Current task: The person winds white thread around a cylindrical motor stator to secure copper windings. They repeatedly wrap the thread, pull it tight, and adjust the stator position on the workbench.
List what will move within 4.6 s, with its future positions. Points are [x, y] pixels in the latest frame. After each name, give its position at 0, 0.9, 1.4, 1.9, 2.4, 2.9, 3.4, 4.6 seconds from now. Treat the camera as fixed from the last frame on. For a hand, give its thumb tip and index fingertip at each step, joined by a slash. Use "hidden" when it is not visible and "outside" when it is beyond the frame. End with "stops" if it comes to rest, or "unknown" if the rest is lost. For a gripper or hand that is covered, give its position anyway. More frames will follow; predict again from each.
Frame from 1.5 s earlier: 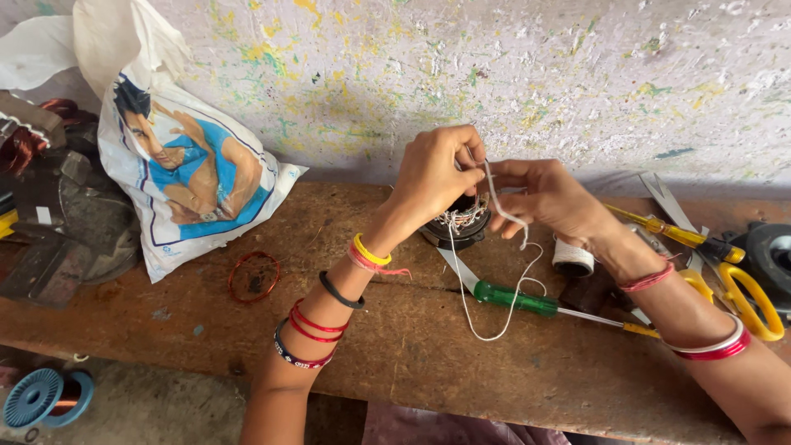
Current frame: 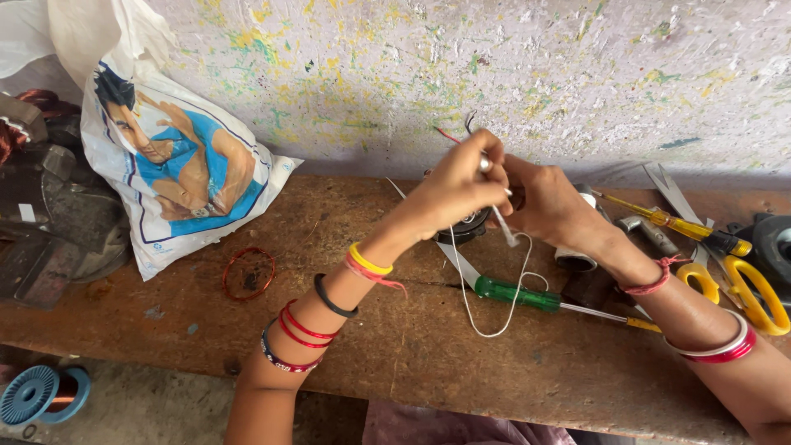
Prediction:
length of white thread: [509, 237] [492, 233] [504, 185] [515, 203] [516, 199] [505, 224] [496, 248] [450, 206]
left hand: [505, 193]/[501, 166] [500, 177]/[516, 136] [482, 179]/[495, 153] [512, 208]/[521, 174] [513, 208]/[528, 160] [489, 211]/[467, 204] [496, 197]/[493, 186] [490, 146]/[498, 117]
right hand: [498, 224]/[498, 185] [541, 161]/[534, 157] [656, 93]/[654, 101] [554, 151]/[554, 152] [560, 142]/[558, 137] [515, 240]/[507, 216] [506, 226]/[496, 216] [479, 221]/[496, 202]

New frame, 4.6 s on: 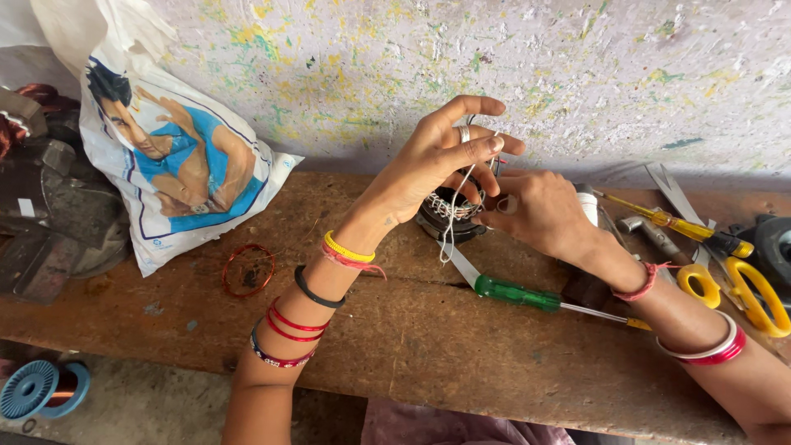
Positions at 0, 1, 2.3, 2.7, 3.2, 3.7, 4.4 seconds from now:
length of white thread: [452, 204] [509, 215] [580, 196] [561, 182] [526, 222] [494, 234] [511, 209]
left hand: [494, 143]/[502, 114] [486, 146]/[494, 130] [465, 189]/[481, 179] [472, 205]/[483, 184] [479, 198]/[486, 174] [467, 221]/[470, 184] [465, 241]/[460, 198]
right hand: [481, 219]/[498, 200] [535, 187]/[546, 175] [666, 194]/[657, 189] [618, 148]/[611, 170] [495, 219]/[513, 217] [492, 252]/[497, 246] [527, 136]/[521, 166]

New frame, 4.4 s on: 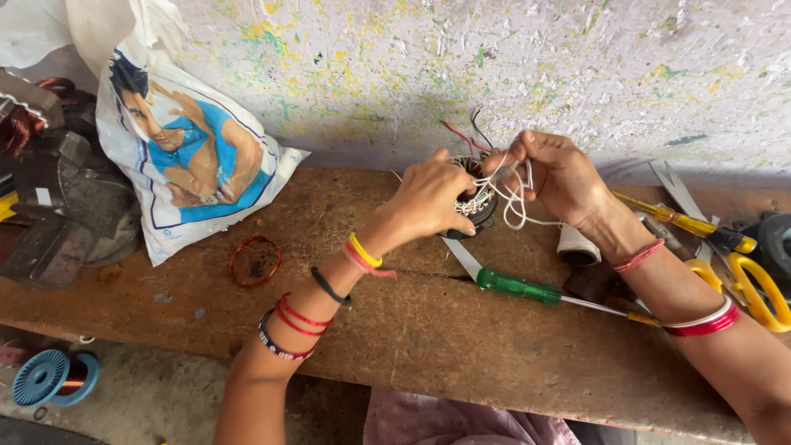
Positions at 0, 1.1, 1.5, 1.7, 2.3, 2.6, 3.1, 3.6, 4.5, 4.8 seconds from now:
length of white thread: [510, 201] [495, 225] [511, 196] [511, 198] [568, 169] [561, 167] [528, 190] [521, 210] [508, 206] [544, 209]
left hand: [466, 234]/[462, 192] [487, 226]/[463, 197] [487, 232]/[464, 200] [478, 230]/[462, 199] [479, 211]/[470, 184] [476, 204]/[471, 197] [474, 208]/[482, 203] [475, 210]/[476, 206] [490, 240]/[474, 188] [475, 222]/[460, 201]
right hand: [526, 130]/[520, 159] [480, 246]/[492, 271] [545, 126]/[541, 151] [542, 131]/[538, 147] [590, 156]/[594, 156] [580, 161]/[585, 157] [546, 176]/[541, 183] [516, 206]/[513, 179] [516, 139]/[514, 166] [469, 205]/[473, 229]

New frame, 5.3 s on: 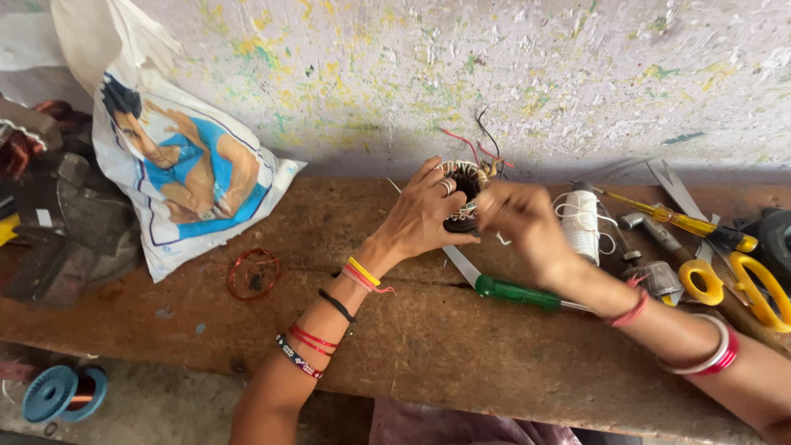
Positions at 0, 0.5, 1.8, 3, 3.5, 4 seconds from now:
length of white thread: [504, 239] [511, 209] [548, 262] [531, 227] stops
left hand: [473, 239]/[456, 208] [470, 227]/[464, 201] [460, 207]/[458, 207] stops
right hand: [485, 200]/[488, 231] [529, 144]/[522, 164] [595, 222]/[578, 211] [543, 188]/[524, 179] [536, 179]/[534, 168] [532, 178]/[530, 173]

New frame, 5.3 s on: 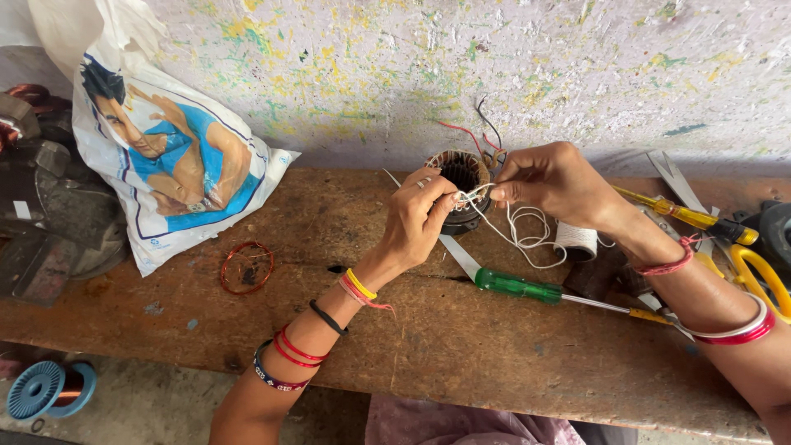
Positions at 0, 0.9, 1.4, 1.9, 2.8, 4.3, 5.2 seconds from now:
length of white thread: [519, 227] [518, 235] [518, 235] [518, 233] [510, 237] [480, 217] [481, 239]
right hand: [497, 194]/[493, 191] [490, 211]/[500, 213] [492, 204]/[499, 204] [499, 205]/[504, 205] [484, 205]/[491, 194] [482, 227]/[485, 218] [483, 230]/[479, 216]

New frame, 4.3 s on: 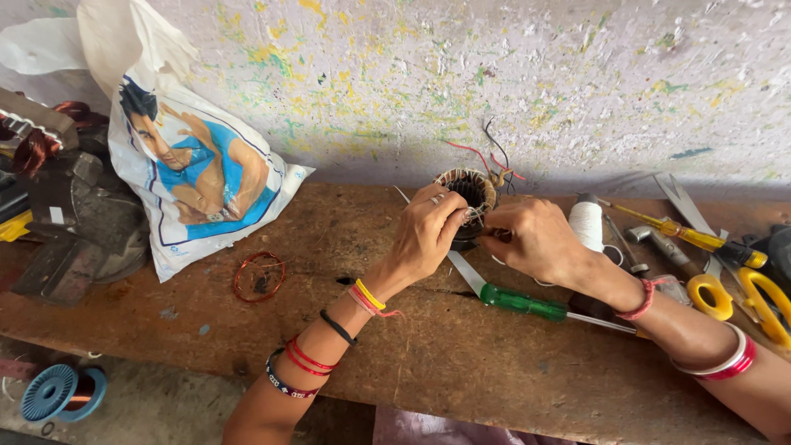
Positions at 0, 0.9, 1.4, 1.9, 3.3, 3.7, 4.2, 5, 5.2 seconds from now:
motor stator with copper windings: [466, 204] [464, 208] [465, 212] [464, 215] [463, 221] [462, 223] [467, 224] [468, 221] [469, 217]
length of white thread: [487, 232] [487, 254] [488, 265] [497, 266] [513, 257] stops
right hand: [488, 243]/[492, 234] [489, 245]/[486, 232] [484, 251]/[487, 238] [491, 237]/[503, 234] [463, 205]/[468, 206] [466, 205]/[465, 203] [472, 209]/[474, 205] [467, 201]/[460, 196] [467, 166]/[472, 169]

